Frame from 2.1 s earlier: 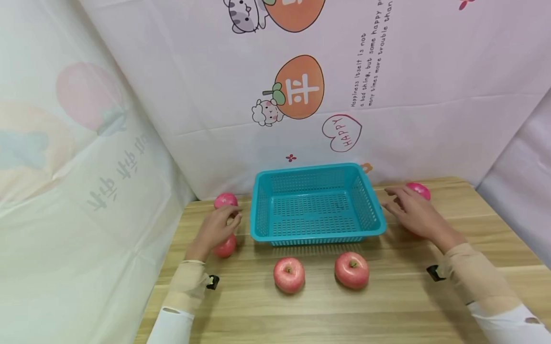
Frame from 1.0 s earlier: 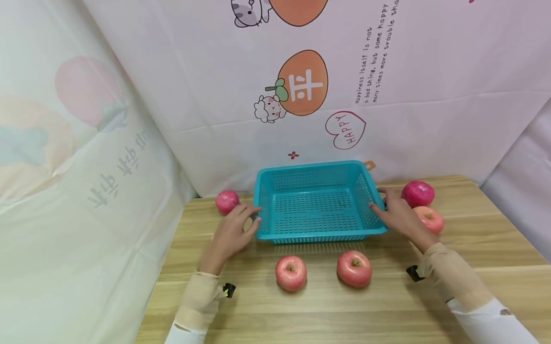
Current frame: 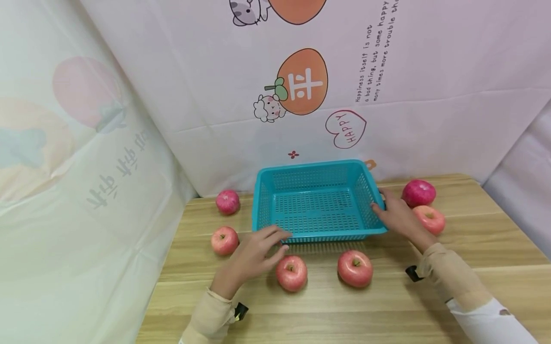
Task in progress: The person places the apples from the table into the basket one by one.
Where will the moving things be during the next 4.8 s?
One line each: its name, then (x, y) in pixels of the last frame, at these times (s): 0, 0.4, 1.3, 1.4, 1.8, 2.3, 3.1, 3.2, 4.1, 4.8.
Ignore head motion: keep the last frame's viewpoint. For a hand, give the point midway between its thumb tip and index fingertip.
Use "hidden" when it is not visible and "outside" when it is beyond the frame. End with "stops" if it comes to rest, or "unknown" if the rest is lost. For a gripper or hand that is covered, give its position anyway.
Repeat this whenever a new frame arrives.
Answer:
left hand: (295, 243) (304, 255) (313, 270) (313, 272) (314, 275) stops

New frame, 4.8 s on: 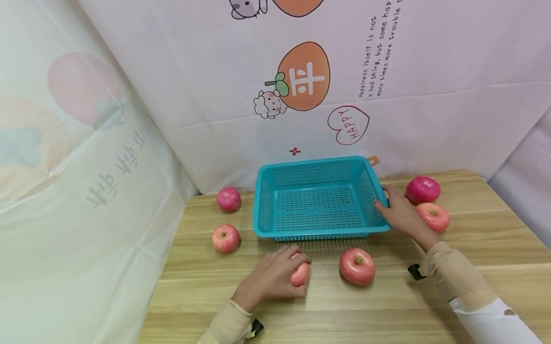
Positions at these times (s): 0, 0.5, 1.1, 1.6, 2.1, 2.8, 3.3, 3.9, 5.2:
red-pink apple: (294, 270) (295, 267) (293, 261) (295, 254) (298, 248) (299, 243) (299, 235) (296, 226) (295, 206)
left hand: (313, 275) (314, 271) (312, 265) (314, 259) (316, 251) (318, 247) (318, 240) (315, 230) (313, 212)

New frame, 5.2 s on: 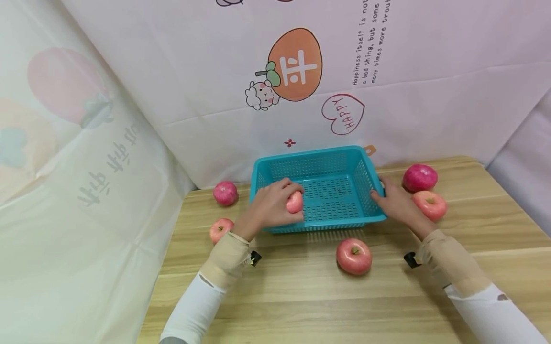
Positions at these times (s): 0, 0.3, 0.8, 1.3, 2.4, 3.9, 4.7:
red-pink apple: (290, 200) (290, 198) (289, 191) (290, 184) (305, 171) (328, 159) (337, 161)
left hand: (308, 205) (308, 203) (308, 194) (308, 188) (321, 176) (344, 164) (353, 165)

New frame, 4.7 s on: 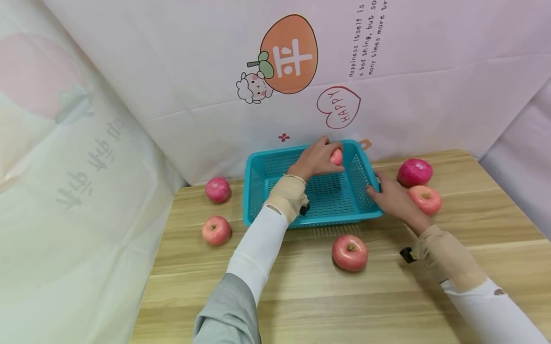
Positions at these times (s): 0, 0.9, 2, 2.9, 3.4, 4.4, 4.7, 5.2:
red-pink apple: (332, 157) (336, 169) (333, 179) stops
left hand: (349, 161) (351, 174) (349, 182) (351, 172) (351, 168) (359, 178) (367, 185) (372, 200)

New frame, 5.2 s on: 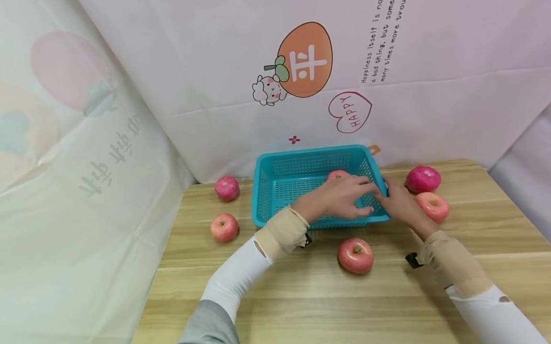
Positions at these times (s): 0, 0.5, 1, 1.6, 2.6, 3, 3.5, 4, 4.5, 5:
left hand: (381, 203) (386, 220) (387, 235) (390, 255) (378, 267) (376, 268) stops

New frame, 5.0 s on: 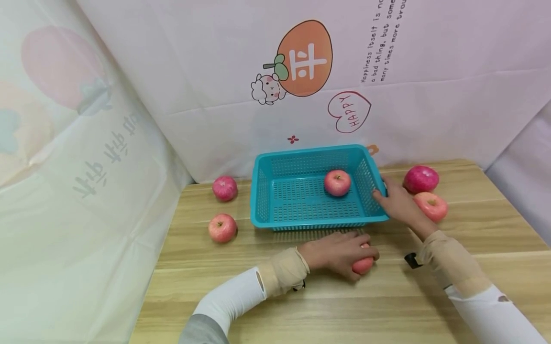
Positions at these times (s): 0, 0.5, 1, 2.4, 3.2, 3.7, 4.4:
red-pink apple: (359, 259) (357, 255) (357, 256) (352, 252) (352, 253) (352, 249) (352, 245)
left hand: (373, 269) (372, 267) (372, 267) (368, 264) (368, 265) (368, 261) (367, 256)

